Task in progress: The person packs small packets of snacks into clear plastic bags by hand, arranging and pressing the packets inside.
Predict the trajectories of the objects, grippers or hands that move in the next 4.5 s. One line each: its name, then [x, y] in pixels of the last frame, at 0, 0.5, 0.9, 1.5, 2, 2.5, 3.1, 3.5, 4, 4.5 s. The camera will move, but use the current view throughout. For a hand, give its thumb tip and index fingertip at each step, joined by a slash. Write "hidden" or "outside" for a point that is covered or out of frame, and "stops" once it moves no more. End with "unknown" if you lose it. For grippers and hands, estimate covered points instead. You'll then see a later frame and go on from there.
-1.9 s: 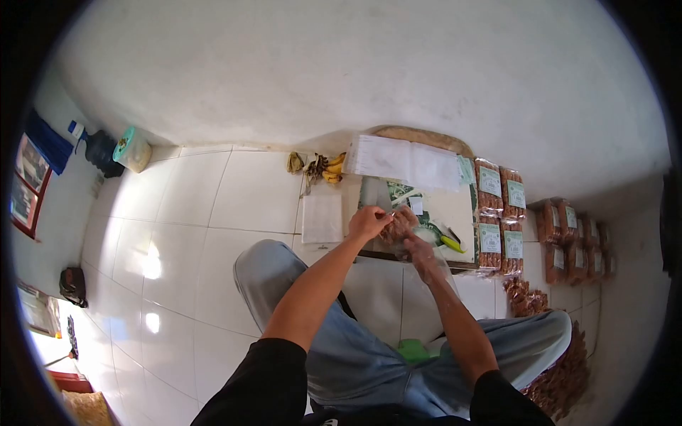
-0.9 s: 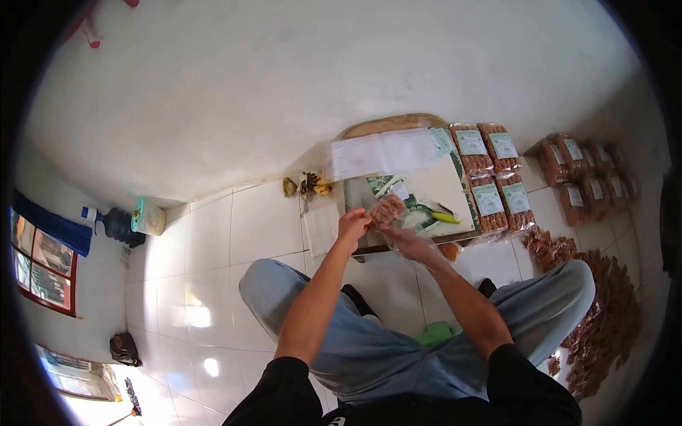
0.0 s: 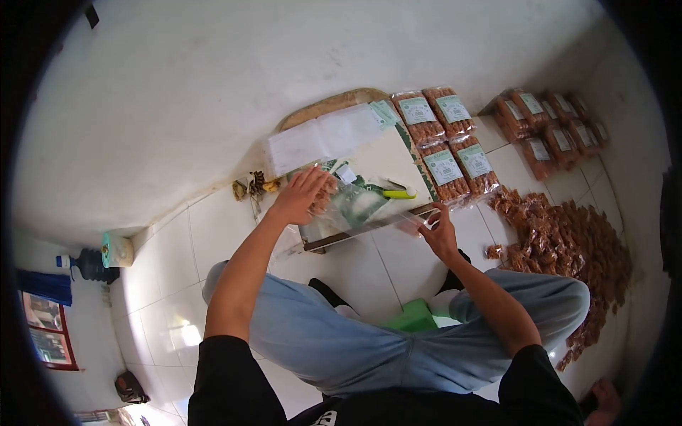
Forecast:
left hand: [308, 208]/[326, 173] [314, 217]/[325, 176] [316, 217]/[325, 175] [321, 219]/[322, 174] [349, 227]/[340, 172] [334, 228]/[322, 174] stops
right hand: [417, 221]/[430, 211] [428, 218]/[433, 221] [403, 245]/[411, 225] [412, 236]/[424, 221] [412, 235]/[415, 224] [399, 246]/[396, 226] [402, 247]/[398, 233] [425, 213]/[419, 206] [413, 220]/[409, 213] [450, 234]/[447, 220]

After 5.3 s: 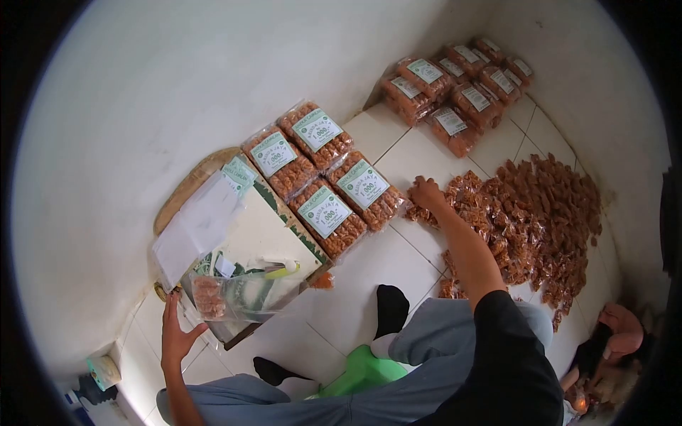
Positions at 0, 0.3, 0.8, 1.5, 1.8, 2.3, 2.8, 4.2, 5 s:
handful of brown snack packets: [423, 196] [421, 207] [428, 216] [423, 228] [429, 241] [419, 254] [357, 229] [225, 372] [217, 371]
right hand: [417, 189]/[424, 173] [410, 213]/[415, 188] [424, 224]/[414, 204] [428, 230]/[407, 203] [417, 241]/[423, 241] [410, 240]/[428, 242] [334, 240]/[363, 205] [247, 384]/[216, 357] [238, 389]/[217, 355]

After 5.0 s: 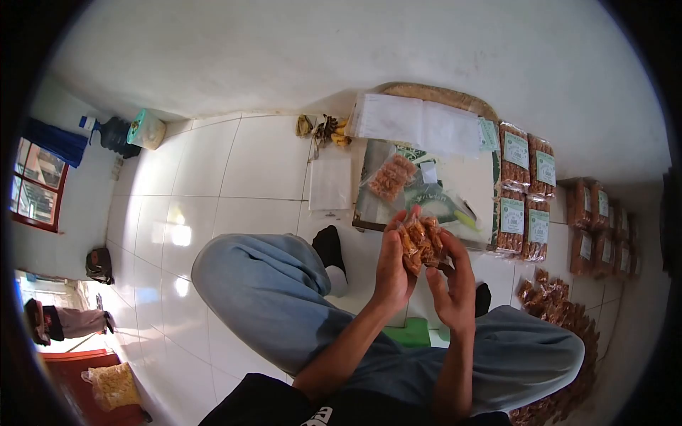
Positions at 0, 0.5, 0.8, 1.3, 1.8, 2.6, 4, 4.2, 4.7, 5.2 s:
clear plastic bag with snack packets: [413, 195] [413, 195] [413, 195] [413, 195] [413, 195] [418, 202] [418, 203] [420, 203] stops
handful of brown snack packets: [420, 242] [431, 248] [418, 260] [520, 262] [493, 269] [491, 259] [485, 275] [488, 271] [483, 261] [470, 253]
left hand: [389, 230]/[407, 211] [402, 238]/[414, 226] [416, 239]/[404, 230] [468, 277]/[443, 271] [475, 271]/[452, 279] [462, 269]/[456, 274] [461, 272]/[452, 281] [463, 275]/[451, 276] [462, 268]/[460, 263] [461, 271]/[458, 269]
right hand: [421, 272]/[447, 232] [422, 271]/[450, 234] [405, 275]/[426, 238] [508, 270]/[532, 251] [486, 278]/[503, 254] [483, 263]/[499, 257] [487, 285]/[488, 261] [484, 284]/[490, 256] [478, 272]/[494, 248] [482, 254]/[474, 251]

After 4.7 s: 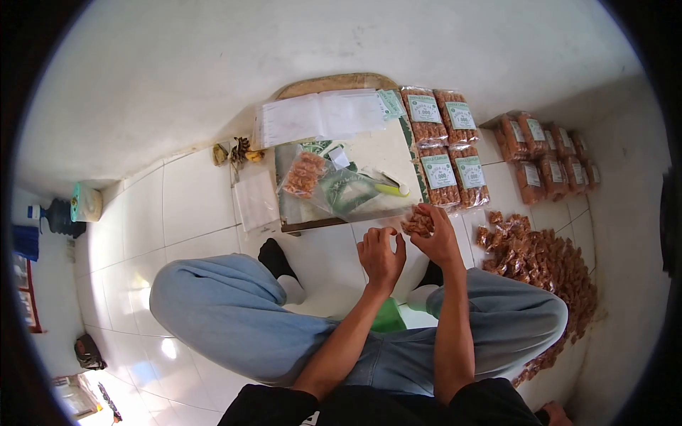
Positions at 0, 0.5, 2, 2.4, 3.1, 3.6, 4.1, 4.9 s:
handful of brown snack packets: [417, 223] [401, 219] [328, 206] stops
left hand: [398, 236]/[393, 232] [397, 240]/[393, 239] [294, 179]/[280, 167] [304, 185]/[295, 170] [315, 189]/[287, 169] [326, 194]/[296, 166] [327, 192]/[294, 166] [332, 190]/[290, 163]
right hand: [415, 234]/[423, 206] [413, 216]/[406, 216] [335, 230]/[335, 187] [337, 233]/[330, 195] [340, 217]/[334, 195] [339, 220]/[333, 205] [338, 223]/[337, 212] [343, 210]/[336, 204]

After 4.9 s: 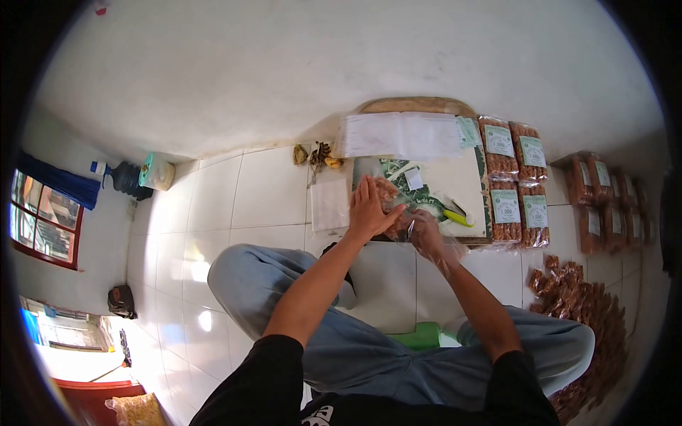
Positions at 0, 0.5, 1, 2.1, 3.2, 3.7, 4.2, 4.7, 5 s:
clear plastic bag with snack packets: [401, 213] [413, 217] [408, 218] [408, 220] [409, 218] [408, 216] [412, 220] stops
handful of brown snack packets: hidden hidden hidden [534, 278] [520, 276] [527, 279] [522, 277] [476, 274] [462, 258]
right hand: [410, 229]/[404, 222] [455, 256]/[454, 232] [547, 284]/[554, 284] [517, 278]/[537, 262] [514, 272]/[522, 266] [518, 273]/[526, 272] [513, 277]/[520, 269] [475, 288]/[467, 256] [453, 269]/[461, 249]

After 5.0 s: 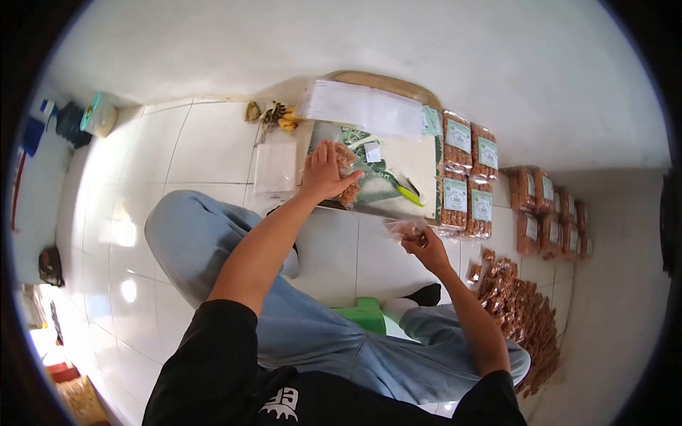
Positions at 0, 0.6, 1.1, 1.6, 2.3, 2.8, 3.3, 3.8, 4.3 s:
handful of brown snack packets: [412, 234] [421, 244] [423, 250] [424, 241] [417, 233] [389, 215] [378, 205] [382, 197] [373, 197]
right hand: [404, 244]/[411, 227] [419, 253]/[421, 230] [421, 257]/[415, 232] [421, 248]/[422, 221] [414, 241]/[415, 224] [393, 220]/[384, 210] [391, 202]/[380, 198] [378, 206]/[384, 188] [374, 204]/[382, 185]

